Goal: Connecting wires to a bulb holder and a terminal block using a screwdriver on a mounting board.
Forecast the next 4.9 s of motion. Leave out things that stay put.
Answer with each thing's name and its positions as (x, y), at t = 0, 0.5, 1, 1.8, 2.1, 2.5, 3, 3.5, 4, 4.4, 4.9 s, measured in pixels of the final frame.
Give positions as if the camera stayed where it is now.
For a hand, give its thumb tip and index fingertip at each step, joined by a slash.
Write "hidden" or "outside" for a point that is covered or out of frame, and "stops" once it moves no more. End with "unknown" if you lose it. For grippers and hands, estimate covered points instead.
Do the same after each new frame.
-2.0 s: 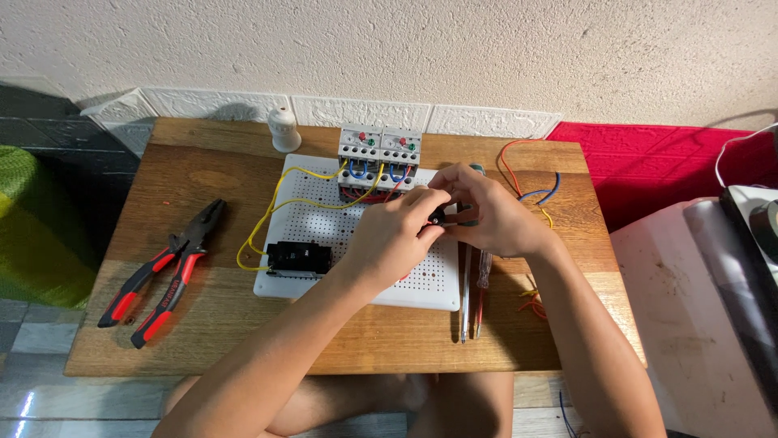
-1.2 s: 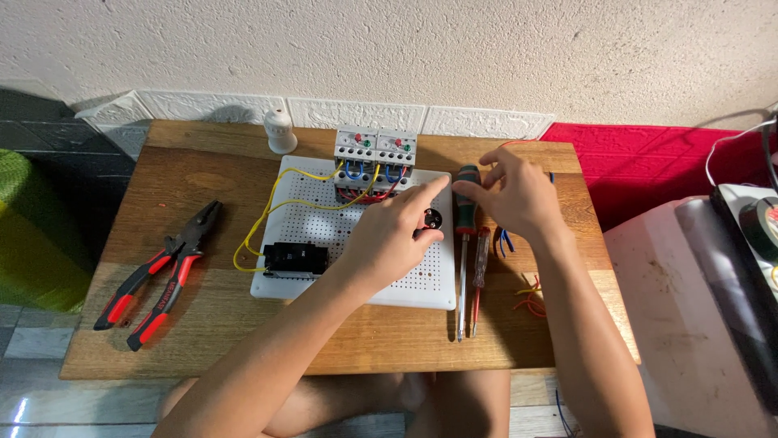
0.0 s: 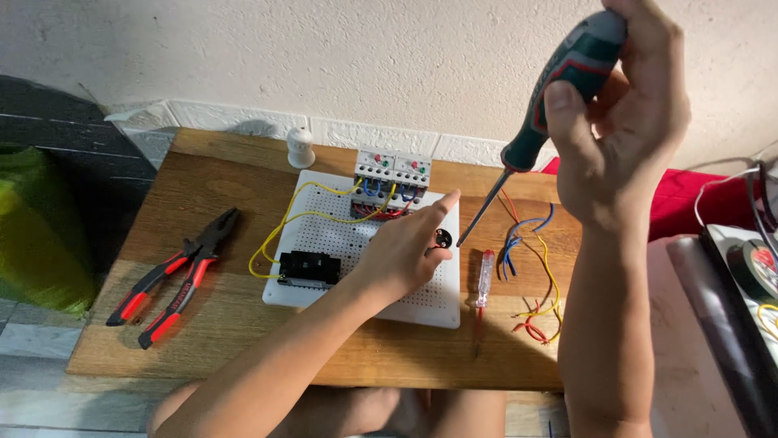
green-handled screwdriver: (524, 150) (508, 151) (507, 156) (505, 158) (501, 170) (502, 174) (496, 184) stops
left hand: (448, 257)/(455, 192) (449, 255)/(459, 213) (448, 254)/(455, 218) (448, 255)/(457, 216) stops
right hand: (560, 75)/(598, 16) (537, 85)/(575, 52) (535, 92)/(573, 45) (525, 95)/(570, 54) (506, 121)/(571, 49) (571, 104)/(576, 48) (591, 114)/(561, 68) (551, 117)/(578, 78) (583, 137)/(585, 88) (562, 147)/(589, 91) (593, 117)/(590, 69)

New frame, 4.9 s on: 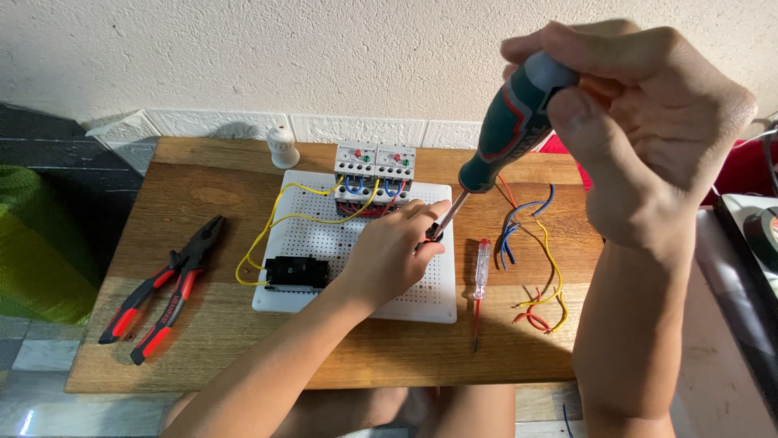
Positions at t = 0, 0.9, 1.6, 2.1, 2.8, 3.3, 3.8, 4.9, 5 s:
green-handled screwdriver: (479, 173) (483, 171) (487, 167) (482, 173) (481, 175) (476, 178) (473, 182) (468, 189) (469, 188)
left hand: (442, 246)/(445, 202) (441, 246)/(445, 203) (442, 246)/(445, 206) (442, 246)/(439, 222) (443, 246)/(446, 204) stops
right hand: (563, 95)/(558, 40) (512, 110)/(567, 50) (580, 87)/(582, 47) (568, 96)/(566, 52) (573, 100)/(563, 56) (541, 107)/(546, 60) (554, 112)/(543, 76) (535, 121)/(520, 84) (523, 126)/(518, 90)

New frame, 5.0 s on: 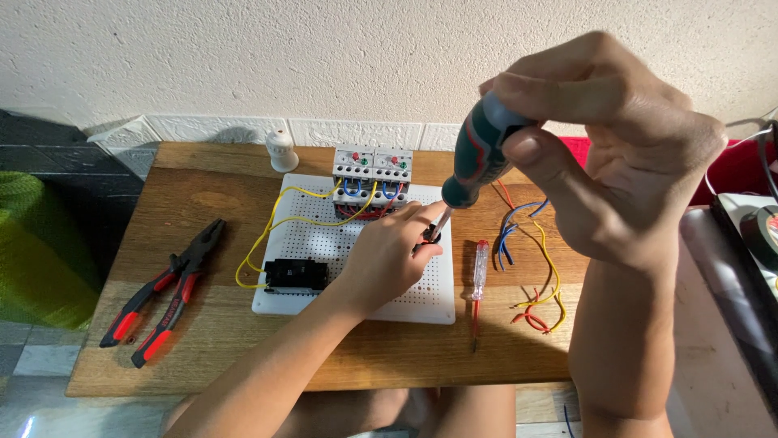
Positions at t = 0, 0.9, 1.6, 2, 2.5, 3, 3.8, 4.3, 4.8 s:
green-handled screwdriver: (462, 189) (464, 180) (472, 174) (470, 180) (467, 177) (467, 180) (462, 189) (460, 186) (468, 183)
right hand: (513, 127)/(508, 93) (506, 122)/(518, 70) (539, 117)/(539, 60) (497, 139)/(519, 71) (485, 129)/(512, 62) (525, 126)/(499, 58) (463, 175)/(486, 78) (522, 136)/(493, 58) (487, 140)/(499, 71)

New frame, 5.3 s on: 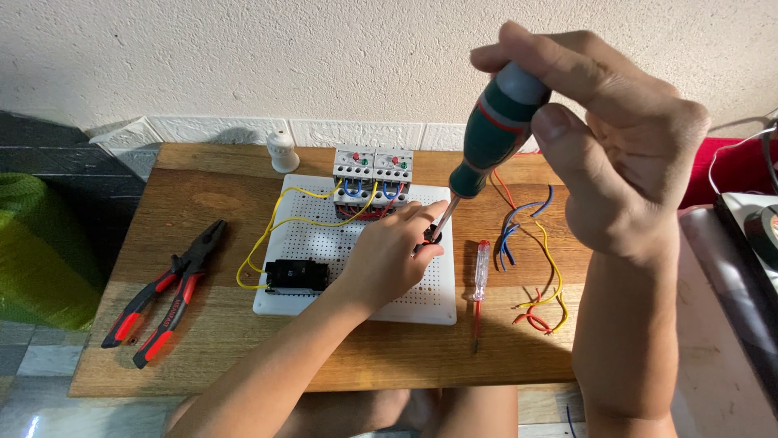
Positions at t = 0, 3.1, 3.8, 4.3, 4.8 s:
green-handled screwdriver: (469, 178) (495, 170) (489, 170) (479, 170) (469, 172)
right hand: (545, 112)/(514, 36) (620, 152)/(620, 141) unknown

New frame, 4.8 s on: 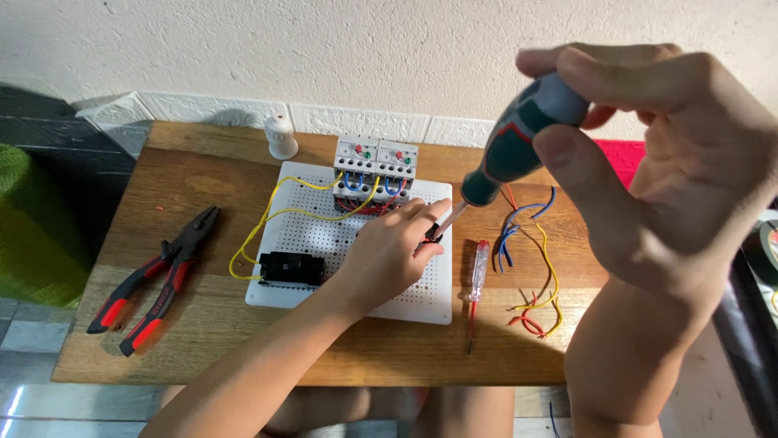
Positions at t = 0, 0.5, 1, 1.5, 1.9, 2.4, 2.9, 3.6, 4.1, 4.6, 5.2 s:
left hand: (438, 247)/(447, 202) (439, 247)/(449, 203) (438, 247)/(447, 203) (439, 247)/(447, 204) (439, 247)/(448, 202) (439, 248)/(448, 203) (438, 249)/(449, 204) (439, 248)/(450, 203) (440, 248)/(450, 205) (439, 249)/(444, 224) (438, 249)/(442, 225)
right hand: (542, 128)/(577, 73) (497, 115)/(561, 47) (544, 119)/(560, 43) (530, 118)/(559, 43) (525, 124)/(550, 53) (524, 119)/(548, 51) (504, 110)/(557, 47) (477, 150)/(521, 65) (446, 138)/(520, 52) (466, 139)/(511, 63) (463, 131)/(504, 61)

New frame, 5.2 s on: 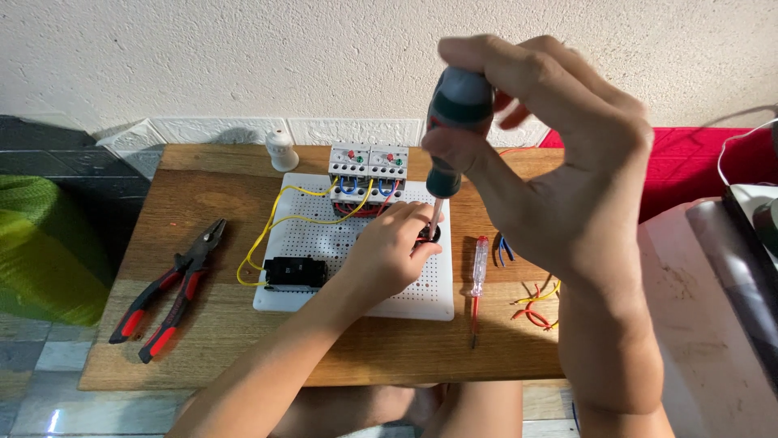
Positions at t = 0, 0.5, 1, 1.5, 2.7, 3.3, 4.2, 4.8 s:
green-handled screwdriver: (444, 180) (510, 180) (455, 223) (460, 234) (432, 248) stops
black bulb holder: (430, 234) (427, 231) (430, 231) (429, 237) (456, 184) (462, 197) (468, 211) (458, 216)
left hand: (435, 247)/(437, 223) (434, 247)/(439, 204) (436, 243)/(446, 205) (437, 257)/(449, 199) (433, 232)/(424, 178) (434, 233)/(411, 163) (439, 237)/(428, 167) (438, 251)/(411, 156)
right hand: (425, 124)/(450, 56) (541, 69)/(545, 53) (470, 159)/(473, 148) (461, 175)/(468, 168) (449, 207)/(453, 175) (437, 203)/(430, 194) (442, 225)/(428, 216) (418, 243)/(411, 208)

